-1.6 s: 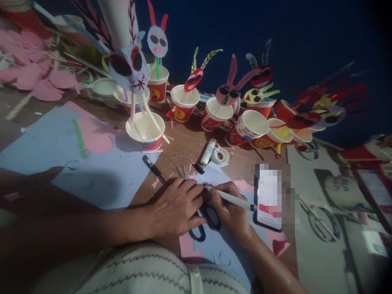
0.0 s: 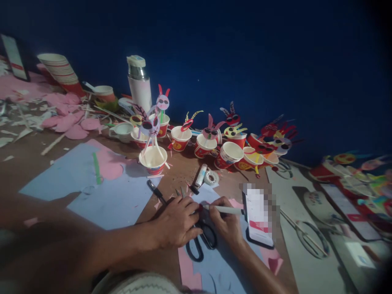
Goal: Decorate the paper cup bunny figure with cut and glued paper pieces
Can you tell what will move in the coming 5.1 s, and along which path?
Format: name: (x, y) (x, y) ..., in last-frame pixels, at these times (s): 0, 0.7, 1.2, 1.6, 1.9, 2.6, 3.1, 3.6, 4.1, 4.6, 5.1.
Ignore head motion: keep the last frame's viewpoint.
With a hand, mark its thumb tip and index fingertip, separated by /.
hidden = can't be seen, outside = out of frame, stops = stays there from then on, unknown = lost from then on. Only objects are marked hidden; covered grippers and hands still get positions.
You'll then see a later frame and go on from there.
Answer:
left hand: (203, 233)/(199, 219) (202, 226)/(199, 219) (201, 226)/(199, 220) (202, 226)/(198, 219) (201, 226)/(197, 219) (202, 226)/(197, 220) (202, 223)/(199, 218) (199, 218)/(200, 214) stops

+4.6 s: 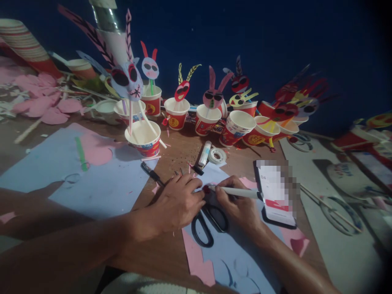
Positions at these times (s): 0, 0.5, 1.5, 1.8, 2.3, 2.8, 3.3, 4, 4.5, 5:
white marker: (238, 192) (236, 193) (262, 185) (269, 192) (227, 207) (221, 217) (213, 228) (203, 229) (217, 215) (207, 225)
black-handled scissors: (204, 210) (204, 210) (204, 210) (204, 210) (204, 210) (190, 219) (187, 228) (177, 231) (191, 212) (182, 219)
black pen: (155, 176) (155, 176) (155, 176) (155, 176) (159, 184) (158, 188) (148, 210) (142, 215) stops
left hand: (205, 202)/(205, 196) (205, 202)/(205, 197) (204, 202)/(206, 196) (199, 194)/(203, 193) (189, 180)/(190, 184) (136, 169)/(145, 167) (148, 198)/(158, 198) (144, 195)/(157, 195) (155, 183)/(167, 185) (178, 186)/(188, 185)
right hand: (219, 187)/(220, 193) (218, 189)/(220, 194) (247, 176)/(245, 171) (254, 177)/(251, 169) (216, 206)/(213, 201) (208, 217)/(204, 214) (197, 242)/(195, 227) (193, 239)/(185, 234) (206, 227)/(198, 216) (197, 236)/(190, 229)

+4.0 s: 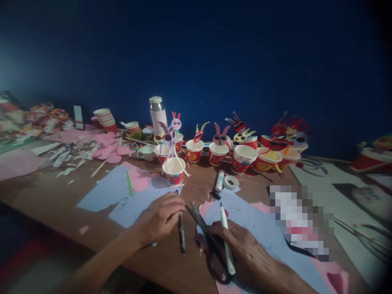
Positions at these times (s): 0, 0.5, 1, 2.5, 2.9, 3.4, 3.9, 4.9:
white marker: (227, 238) (237, 230) (230, 240) (260, 212) (254, 215) (252, 215) (250, 213) (236, 207)
black-handled scissors: (207, 234) (214, 224) (208, 232) (215, 235) stops
left hand: (179, 210)/(188, 211) (186, 201)/(194, 203) (203, 204)/(210, 204) (227, 229)/(227, 217) (227, 233)/(218, 220) (219, 223)/(216, 221) (220, 220)/(223, 214) (217, 209)/(224, 209)
right hand: (219, 248)/(213, 241) (230, 243)/(221, 229) (223, 251)/(216, 241) (248, 205)/(243, 200) (242, 210)/(238, 200) (239, 211)/(236, 203) (244, 211)/(235, 202) (242, 214)/(231, 196)

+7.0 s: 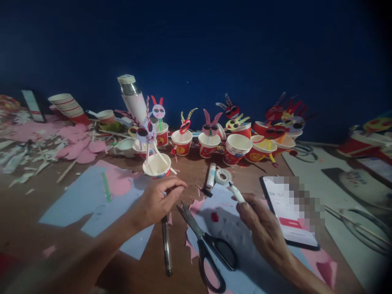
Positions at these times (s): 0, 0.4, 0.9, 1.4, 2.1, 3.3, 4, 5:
white marker: (241, 200) (238, 203) (235, 214) (241, 210) (228, 212) (227, 215) (231, 222) (258, 217)
black marker cap: (207, 193) (207, 193) (203, 189) (198, 184) (193, 181) (203, 192) (205, 198) (233, 190)
left hand: (183, 189)/(189, 190) (190, 195)/(197, 194) (207, 199)/(210, 201) (201, 188)/(199, 180) (193, 181)/(190, 181) (205, 193)/(200, 191) (214, 202)/(203, 201) (203, 194)/(204, 196)
right hand: (242, 205)/(234, 202) (238, 208)/(232, 204) (230, 216)/(222, 212) (236, 209)/(228, 210) (228, 214)/(224, 212) (226, 217)/(221, 213) (228, 222)/(223, 225) (250, 168)/(249, 168)

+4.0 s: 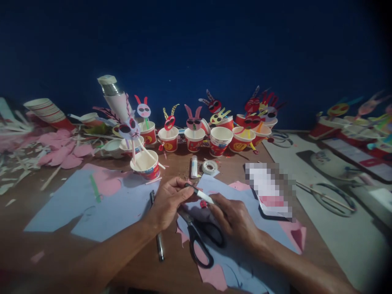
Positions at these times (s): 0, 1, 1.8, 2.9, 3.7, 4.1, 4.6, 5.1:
white marker: (209, 201) (231, 197) stops
black marker cap: (193, 189) (218, 179) stops
red paper cutout with black grid pattern: hidden hidden hidden hidden (193, 192) (200, 185) (212, 194) (213, 198)
left hand: (196, 188)/(188, 189) (187, 183)/(189, 185) (187, 183)/(189, 185) (189, 185)/(191, 188) (190, 191)/(187, 195) (188, 183)/(188, 191) (199, 209)/(203, 208) (199, 211)/(204, 209)
right hand: (212, 206)/(208, 209) (232, 157)/(232, 158) (229, 156)/(231, 153) (215, 171)/(221, 172) (197, 192)/(200, 199) (204, 185)/(209, 194) (215, 195)/(218, 201) (216, 199)/(218, 204)

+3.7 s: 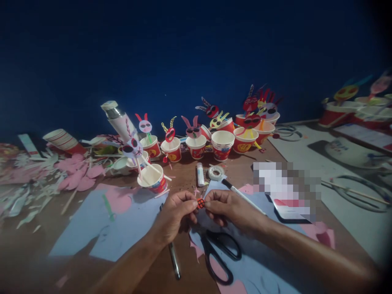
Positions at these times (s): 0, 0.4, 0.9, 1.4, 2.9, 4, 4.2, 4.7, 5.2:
small red paper circle: (214, 214) (214, 214) (213, 214) hidden hidden (163, 219) (165, 220) hidden hidden
red paper cutout with black grid pattern: (201, 203) (206, 195) (221, 203) (222, 207) (176, 196) hidden hidden hidden hidden
white glue stick: (200, 175) (200, 175) (200, 175) (200, 175) (200, 175) (194, 180) (187, 189) (183, 197) (186, 170)
left hand: (197, 202)/(195, 206) (195, 194)/(196, 202) (210, 220)/(214, 218) (210, 222)/(216, 219) (172, 198)/(169, 200) (166, 212)/(166, 206) (168, 206)/(172, 203) (175, 205)/(181, 218) (186, 199)/(190, 203)
right hand: (204, 203)/(209, 209) (210, 195)/(217, 203) (224, 204)/(228, 210) (225, 208)/(229, 213) (180, 191)/(185, 195) (200, 179)/(198, 172) (198, 181)/(194, 179) (188, 187)/(189, 194) (199, 168)/(196, 164)

